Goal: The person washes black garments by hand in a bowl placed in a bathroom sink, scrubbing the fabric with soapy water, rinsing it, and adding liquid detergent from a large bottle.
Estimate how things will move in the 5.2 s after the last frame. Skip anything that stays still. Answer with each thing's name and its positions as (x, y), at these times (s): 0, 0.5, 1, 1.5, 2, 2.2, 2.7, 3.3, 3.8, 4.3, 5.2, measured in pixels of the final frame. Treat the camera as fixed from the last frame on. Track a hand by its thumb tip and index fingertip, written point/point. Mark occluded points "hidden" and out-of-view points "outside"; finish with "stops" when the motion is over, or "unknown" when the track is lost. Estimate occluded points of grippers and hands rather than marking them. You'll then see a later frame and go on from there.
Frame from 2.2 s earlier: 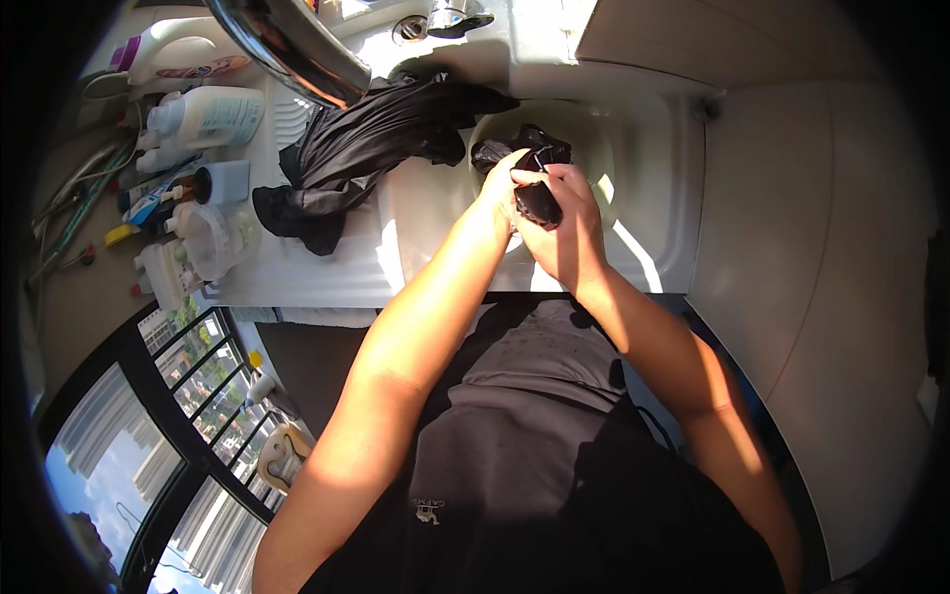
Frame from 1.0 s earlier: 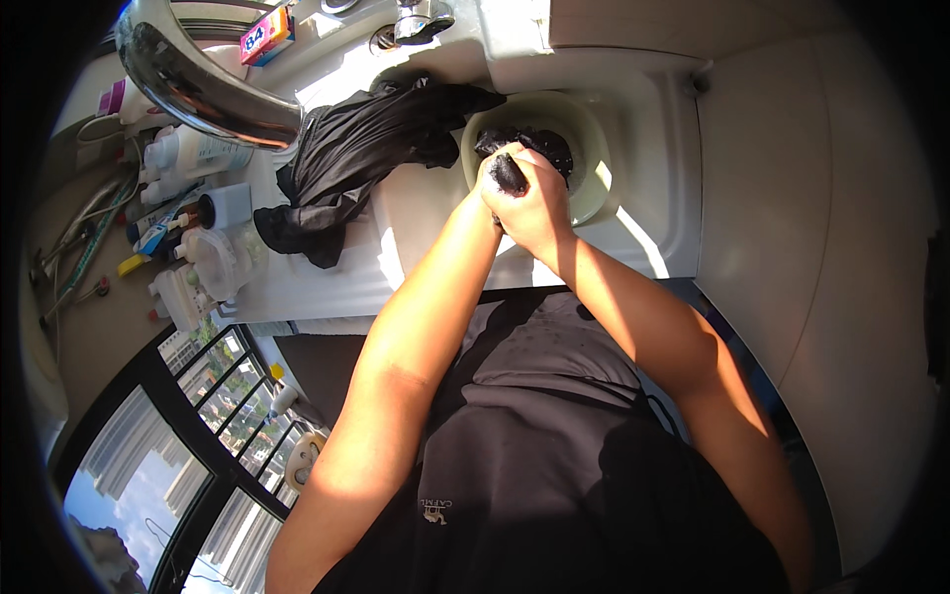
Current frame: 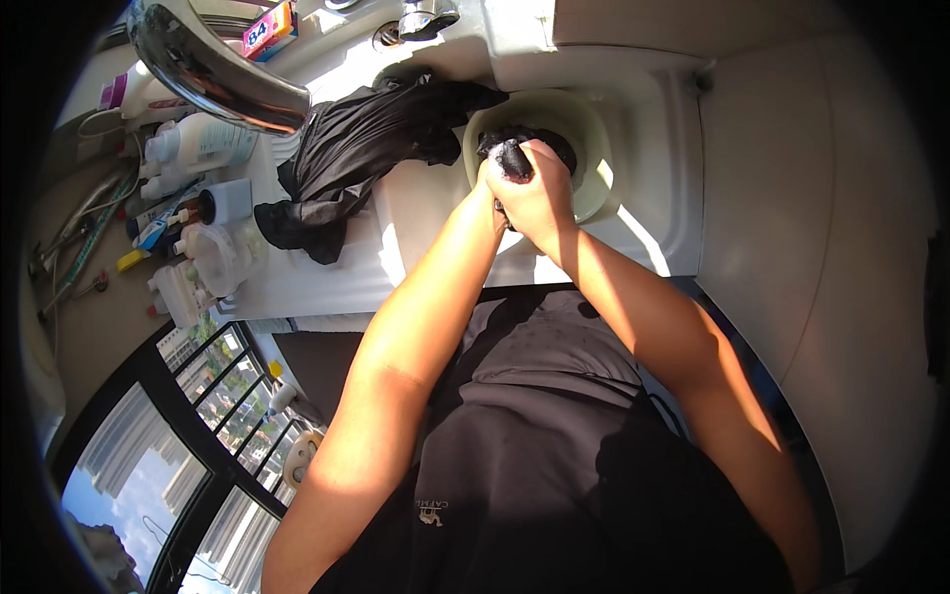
small wet black garment: (522, 153) (530, 153) (522, 154) (546, 148) (570, 151) (583, 143) (561, 143) (558, 158) (546, 159) (550, 156) (541, 155)
left hand: (537, 143)/(550, 148) (527, 142)/(539, 150) (538, 148)/(552, 154) (575, 199)/(564, 141) (520, 175)/(511, 152) (522, 156)/(558, 179) (554, 150)/(561, 149) (546, 145)/(563, 153) (537, 143)/(558, 150) (522, 135)/(542, 146) (516, 168)/(499, 146)
right hand: (513, 155)/(525, 151) (503, 164)/(515, 160) (527, 153)/(538, 152) (598, 138)/(584, 143) (614, 121)/(606, 123) (616, 136)/(606, 126) (559, 137)/(578, 130) (560, 130)/(572, 134) (551, 127)/(557, 142) (540, 133)/(547, 138) (551, 168)/(566, 141)

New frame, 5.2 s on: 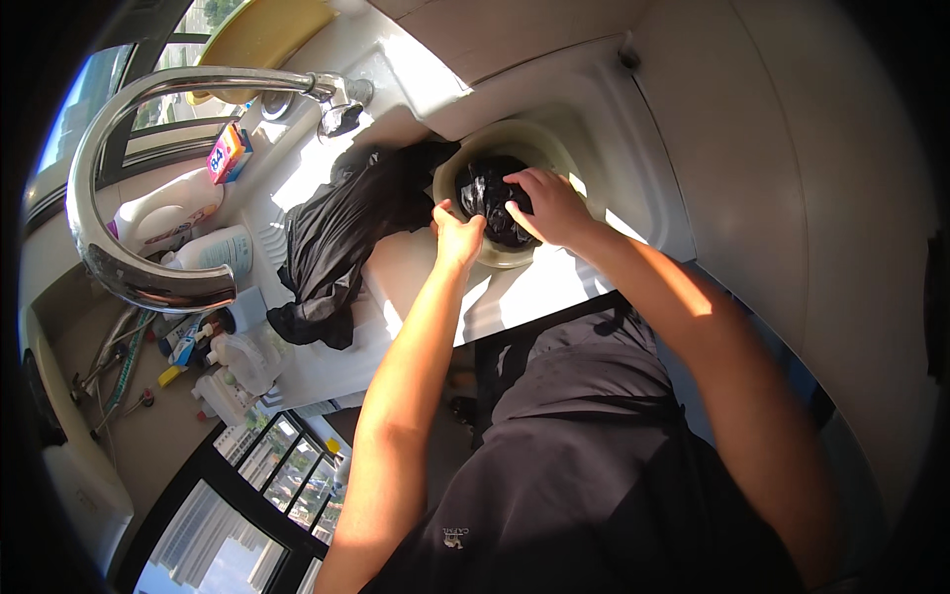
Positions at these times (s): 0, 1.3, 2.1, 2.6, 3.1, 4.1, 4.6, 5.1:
small wet black garment: (493, 198) (502, 193) (514, 188) (517, 213) (511, 196) (489, 201) (487, 189) (494, 186)
left hand: (479, 217)/(457, 201) (476, 194)/(475, 164) (526, 234)/(502, 165) (519, 222)/(499, 168) (503, 205)/(499, 176) (507, 179)/(526, 186) (471, 196)/(489, 197) (470, 189)/(487, 194)
right hand: (507, 206)/(511, 174) (515, 199)/(511, 171) (512, 199)/(515, 155) (516, 193)/(510, 165) (515, 186)/(501, 169) (471, 233)/(496, 191) (447, 232)/(463, 198) (460, 202)/(470, 205)

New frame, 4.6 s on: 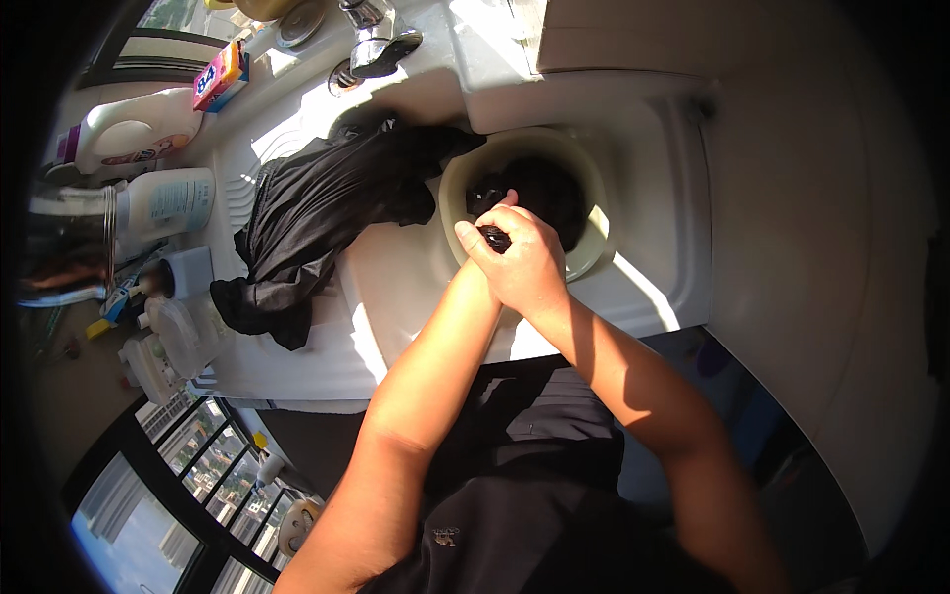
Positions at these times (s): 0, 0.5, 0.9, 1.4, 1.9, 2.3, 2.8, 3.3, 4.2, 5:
small wet black garment: (527, 196) (532, 195) (533, 198) (551, 193) (554, 194) (509, 204) (530, 196) (564, 192) (565, 217) (533, 197)
left hand: (499, 198)/(519, 205) (501, 190)/(517, 201) (501, 195)/(508, 196) (509, 189)/(522, 199) (507, 186)/(517, 197) (518, 220)/(517, 210) (560, 240)/(570, 159) (498, 193)/(490, 191) (527, 200)/(552, 199) (509, 203)/(537, 206)
right hand: (476, 228)/(502, 196) (495, 200)/(502, 207) (476, 209)/(486, 214) (515, 186)/(519, 195) (511, 195)/(513, 209) (542, 214)/(566, 193) (570, 178)/(561, 173) (602, 225)/(609, 216) (602, 227)/(606, 196) (488, 217)/(499, 222)

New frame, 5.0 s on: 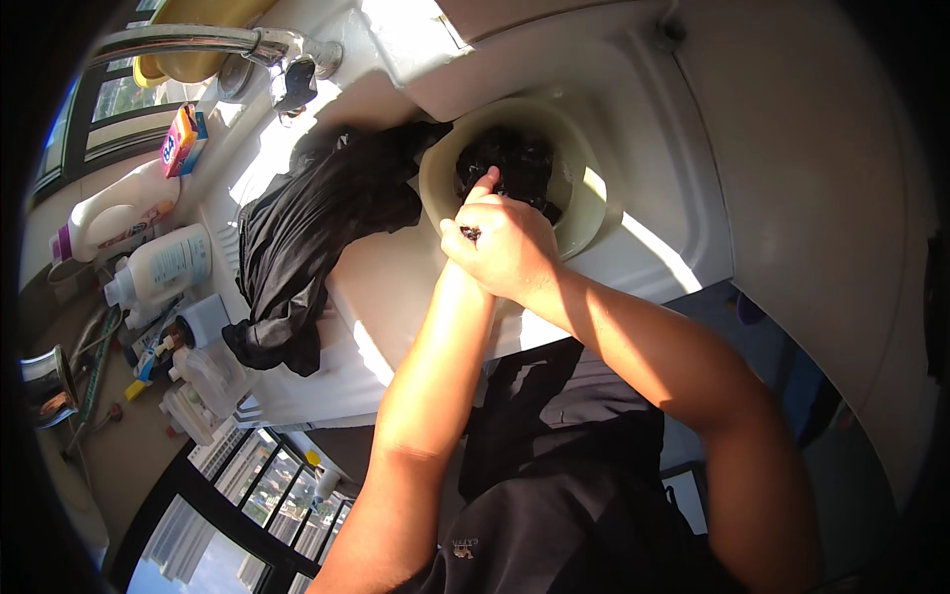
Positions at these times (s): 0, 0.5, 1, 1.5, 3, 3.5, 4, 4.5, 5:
small wet black garment: (505, 178) (511, 171) (493, 164) (544, 171) (518, 175) (524, 169) (524, 182) (523, 167) (519, 215)
left hand: (482, 190)/(514, 186) (482, 173)/(504, 177) (496, 189)/(496, 154) (460, 221)/(489, 220) (489, 171)/(507, 171) (503, 174)/(518, 176) (509, 170)/(520, 168) (521, 163)/(512, 146) (494, 173)/(479, 152)
right hand: (459, 212)/(474, 213) (472, 199)/(484, 204) (547, 137)/(526, 152) (603, 122)/(569, 115) (470, 204)/(481, 216) (491, 169)/(496, 182) (501, 159)/(506, 171) (525, 176)/(535, 139) (510, 189)/(514, 172)

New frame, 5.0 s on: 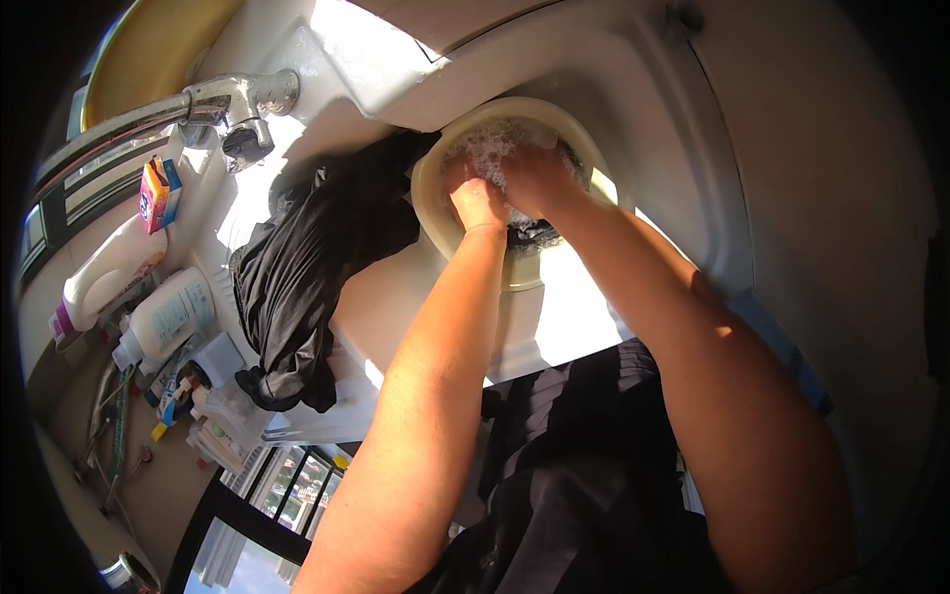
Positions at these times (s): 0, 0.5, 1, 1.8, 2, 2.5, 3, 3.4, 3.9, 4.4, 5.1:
small wet black garment: (520, 215) (507, 176) (515, 194) (510, 168) (521, 182) (516, 180) (526, 207) (518, 187) (522, 187) (516, 207) (545, 218)
left hand: (488, 173)/(469, 152) (491, 191)/(490, 183) (547, 225)/(495, 152) (511, 191)/(484, 137) (518, 227)/(511, 185) (537, 219)/(502, 144) (538, 214)/(500, 148) (517, 229)/(508, 177) (538, 215)/(509, 151) (526, 201)/(495, 162) (497, 231)/(519, 243)
right hand: (507, 190)/(510, 170) (510, 211)/(505, 190) (513, 189)/(511, 149) (516, 170)/(499, 131) (548, 212)/(538, 188) (520, 197)/(520, 149) (521, 184)/(514, 161) (542, 213)/(527, 176) (525, 211)/(521, 165) (521, 177)/(515, 149) (585, 216)/(628, 172)

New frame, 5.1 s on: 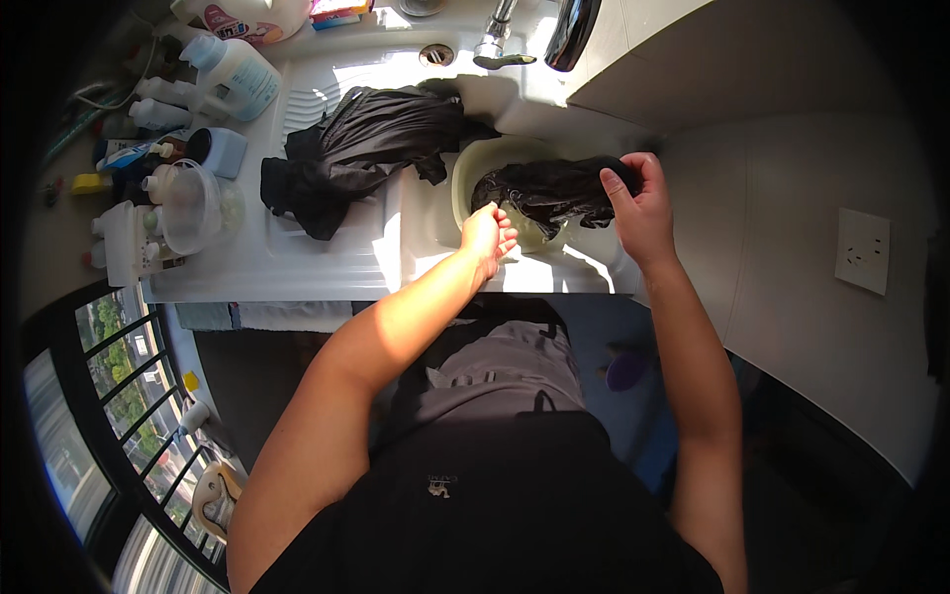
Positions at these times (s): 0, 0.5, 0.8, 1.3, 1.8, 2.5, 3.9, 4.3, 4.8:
small wet black garment: (552, 190) (513, 192) (536, 187) (537, 199) (519, 185) (489, 186) (512, 189) (519, 188) (530, 181)
left hand: (492, 203)/(503, 216) (511, 162)/(556, 165) (531, 183)/(563, 184) (519, 171)/(530, 175) (519, 171)/(517, 176) (487, 178)/(497, 187) (529, 179)/(540, 188) (537, 174)/(545, 182) (574, 184)/(563, 189)
right hand: (603, 170)/(617, 168) (525, 191)/(536, 174) (591, 168)/(539, 180) (585, 219)/(577, 186) (545, 156)/(553, 152) (491, 189)/(501, 199) (530, 167)/(537, 174) (544, 162)/(548, 172) (560, 184)/(545, 186)

